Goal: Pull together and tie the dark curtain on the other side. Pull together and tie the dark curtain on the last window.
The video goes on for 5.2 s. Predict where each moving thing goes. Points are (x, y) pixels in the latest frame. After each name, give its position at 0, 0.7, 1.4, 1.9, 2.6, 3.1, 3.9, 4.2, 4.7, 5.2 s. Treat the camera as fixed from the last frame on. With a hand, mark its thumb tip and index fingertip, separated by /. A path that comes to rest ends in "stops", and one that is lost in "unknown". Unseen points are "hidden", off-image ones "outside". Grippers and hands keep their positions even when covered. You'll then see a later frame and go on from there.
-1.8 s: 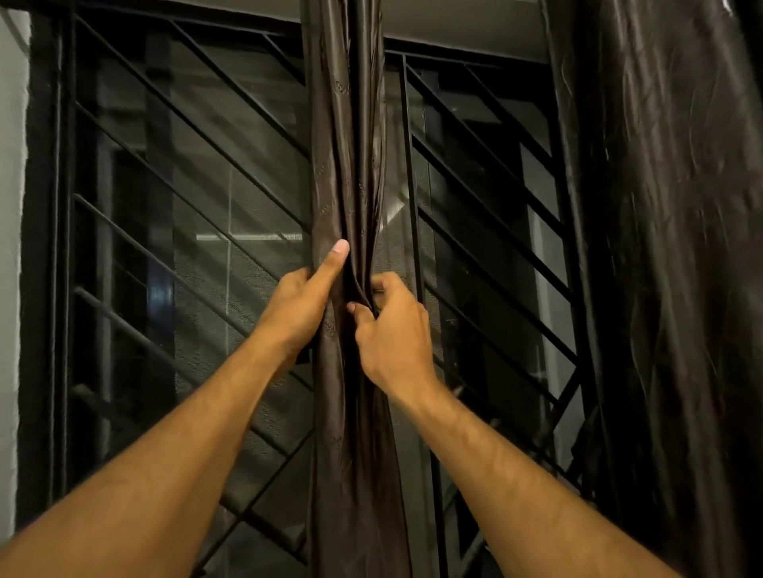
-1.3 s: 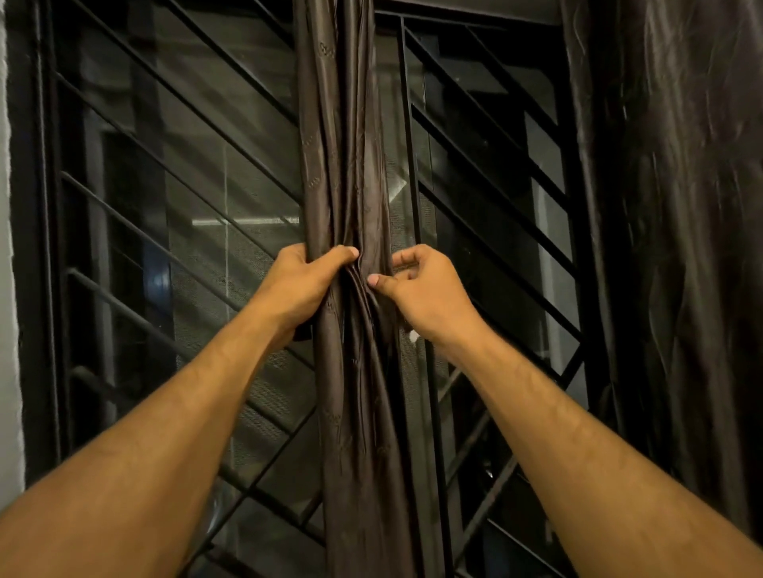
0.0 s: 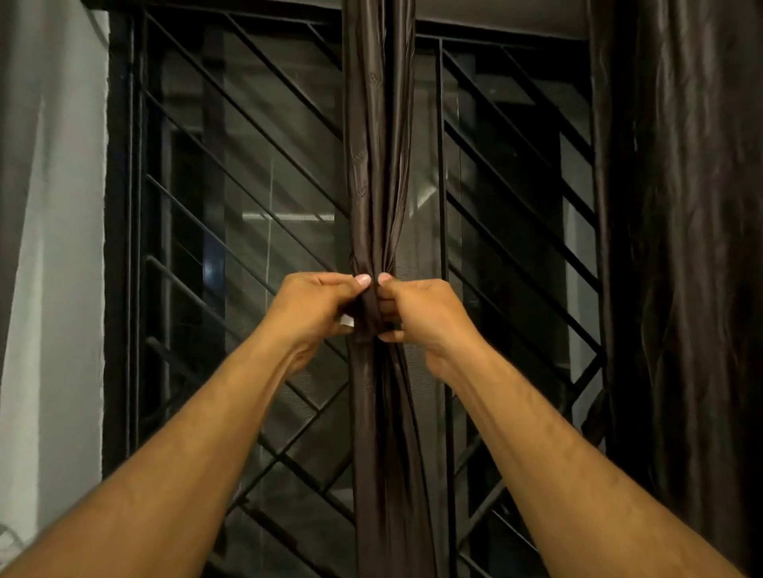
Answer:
dark brown curtain: (379, 298) (395, 299) (389, 282) (393, 283) (394, 278) (392, 273) (410, 270) outside stops
dark brown curtain: (682, 274) (682, 274) (682, 274) (682, 274) (682, 274) (682, 274) (682, 274) (682, 274) (682, 274) outside
dark fabric curtain tie: (370, 312) (378, 298) (373, 277) (372, 284) (369, 274) (368, 263) (391, 258) (387, 269) stops
left hand: (367, 280)/(373, 289) (361, 270)/(367, 284) (351, 273)/(348, 287) (342, 282)/(345, 285) (343, 279)/(343, 277) (342, 269)/(339, 274) (335, 276)/(323, 283) (466, 288)/(448, 315) (741, 254)/(735, 272) (695, 148)/(657, 86)
right hand: (380, 278)/(368, 296) (364, 317)/(363, 320) (365, 273)/(369, 273) (348, 276)/(375, 252) (344, 257)/(365, 246) (353, 243)/(355, 241) (407, 255)/(413, 256) (484, 286)/(497, 279) outside outside

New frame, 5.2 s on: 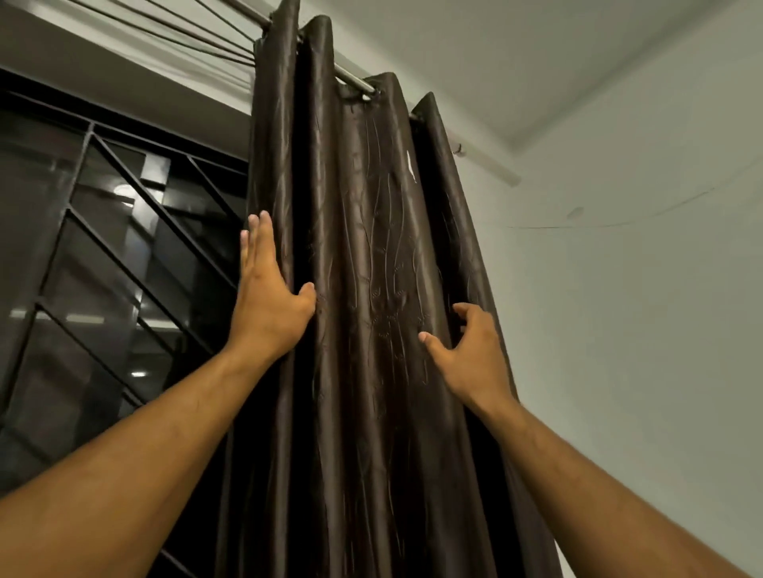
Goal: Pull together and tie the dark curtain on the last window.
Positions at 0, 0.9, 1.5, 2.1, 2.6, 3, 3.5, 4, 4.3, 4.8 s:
dark brown curtain: (364, 334) (341, 275) (358, 271) (232, 257) (281, 308) (290, 393) (293, 469) (286, 519) (285, 553) (311, 544)
left hand: (312, 285)/(262, 213) (297, 201)/(302, 192) (305, 227)/(330, 213) (214, 192)/(235, 208) (270, 277)/(291, 282) (263, 366)/(281, 336) (198, 515)/(211, 488) (226, 576)/(214, 540) outside/(206, 557) outside/(189, 571)
right hand: (421, 333)/(454, 304) (285, 260)/(274, 248) (413, 258)/(430, 247) (232, 201)/(220, 154) (289, 272)/(288, 238) (279, 346)/(321, 289) (360, 459)/(351, 450) outside outside outside/(428, 577)

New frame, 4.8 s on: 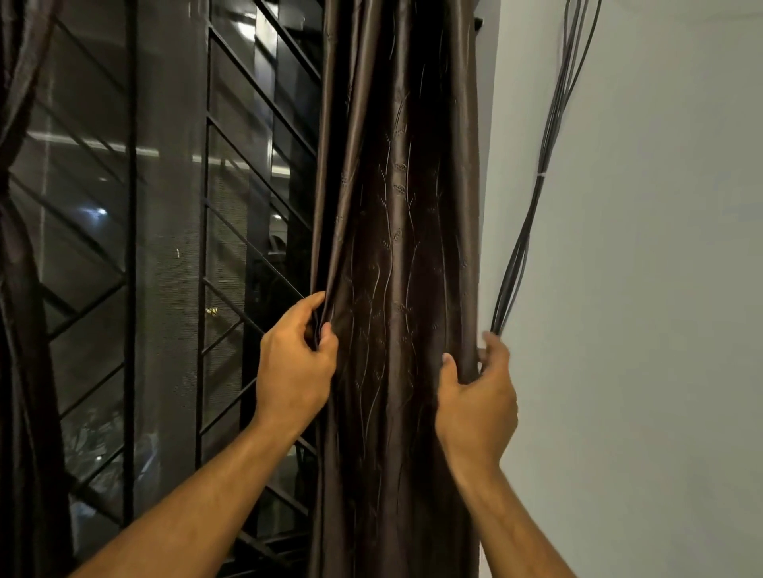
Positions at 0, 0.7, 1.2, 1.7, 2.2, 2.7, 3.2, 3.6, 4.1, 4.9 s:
dark brown curtain: (396, 298) (373, 300) (372, 329) (384, 333) (385, 320) (363, 317) (373, 338) (364, 351) (362, 369) (360, 359)
dark fabric curtain tie: outside outside outside outside outside hidden hidden hidden (353, 419) (356, 407)
left hand: (329, 322)/(319, 285) (362, 318)/(344, 290) (325, 343)/(335, 335) (348, 383)/(331, 377) (344, 364)/(339, 378) (350, 346)/(371, 358) (343, 355)/(344, 373) (327, 369)/(337, 389) (333, 367)/(337, 398) (360, 399)/(368, 399)
right hand: (447, 355)/(478, 334) (358, 375)/(349, 360) (388, 368)/(392, 342) (406, 370)/(397, 345) (400, 376)/(379, 358) (356, 372)/(364, 379) (365, 371)/(390, 374) (364, 365)/(383, 395) (354, 419)/(362, 426) (378, 399)/(350, 406)

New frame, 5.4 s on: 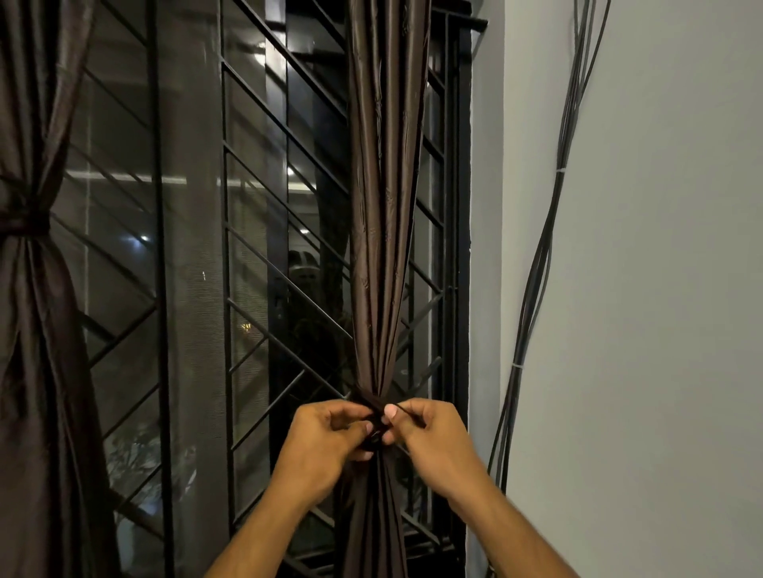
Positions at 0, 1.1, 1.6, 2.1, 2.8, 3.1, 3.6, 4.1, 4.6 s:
dark brown curtain: (376, 364) (380, 381) (371, 384) (365, 382) (383, 389) (380, 386) (383, 389) (380, 392) (371, 382)
dark fabric curtain tie: (376, 417) (374, 432) (369, 424) (364, 422) (380, 425) (377, 425) (379, 423) (375, 423) (368, 408)
left hand: (367, 425)/(373, 415) (379, 408)/(378, 432) (369, 419)/(366, 436) (361, 427)/(358, 421) (373, 434)/(376, 431) (373, 428)/(379, 420) (372, 427)/(374, 419) (374, 430)/(379, 428) (368, 423)/(375, 418)
right hand: (389, 406)/(379, 426) (371, 433)/(370, 435) (377, 414)/(373, 416) (368, 407)/(369, 415) (391, 414)/(386, 417) (383, 412)/(374, 415) (391, 407)/(400, 402) (386, 414)/(396, 401) (384, 409)/(386, 403)

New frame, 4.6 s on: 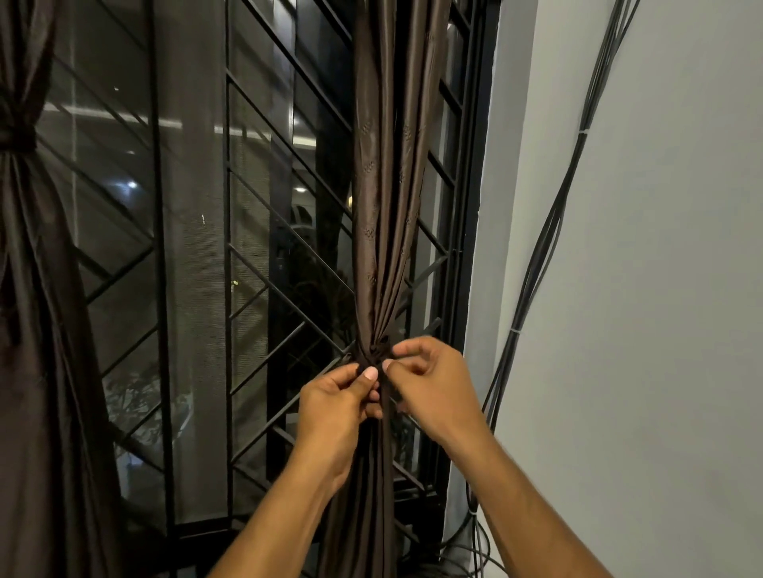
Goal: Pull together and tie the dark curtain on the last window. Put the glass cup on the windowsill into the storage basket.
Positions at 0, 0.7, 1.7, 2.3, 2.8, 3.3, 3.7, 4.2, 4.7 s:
dark brown curtain: (30, 226) (30, 226) (30, 226) (30, 226) (30, 226) outside outside outside (292, 70)
dark brown curtain: (376, 334) (386, 333) outside stops
dark fabric curtain tie: (376, 355) (384, 362) (363, 374) (363, 374) (363, 374) (363, 374) hidden hidden hidden
left hand: (371, 372)/(378, 368) (371, 369)/(376, 369) (295, 466)/(297, 466) outside outside (20, 182)/outside (108, 106)/outside (345, 44)/outside (304, 138)/(283, 49)
right hand: (390, 359)/(392, 353) (403, 344)/(400, 351) (317, 420)/(335, 420) outside outside outside outside outside outside

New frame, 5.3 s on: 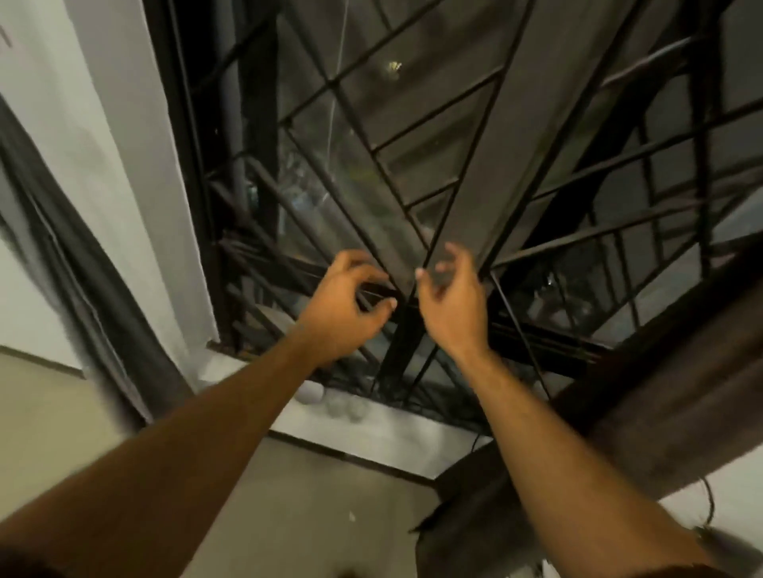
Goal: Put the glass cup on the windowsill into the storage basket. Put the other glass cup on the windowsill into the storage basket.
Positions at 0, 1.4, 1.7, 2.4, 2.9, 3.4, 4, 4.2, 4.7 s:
clear glass cup: (356, 410) (357, 414) (321, 442) outside outside outside hidden hidden hidden
left hand: (393, 307)/(383, 286) (345, 441)/(329, 430) (319, 486)/(298, 468) outside outside outside (282, 481)/(256, 466) (299, 459)/(277, 442) (301, 473)/(281, 455)
right hand: (419, 268)/(446, 246) (346, 425)/(367, 411) (311, 462)/(328, 435) outside outside outside (315, 416)/(334, 411) (333, 401)/(350, 406) (343, 411)/(342, 410)

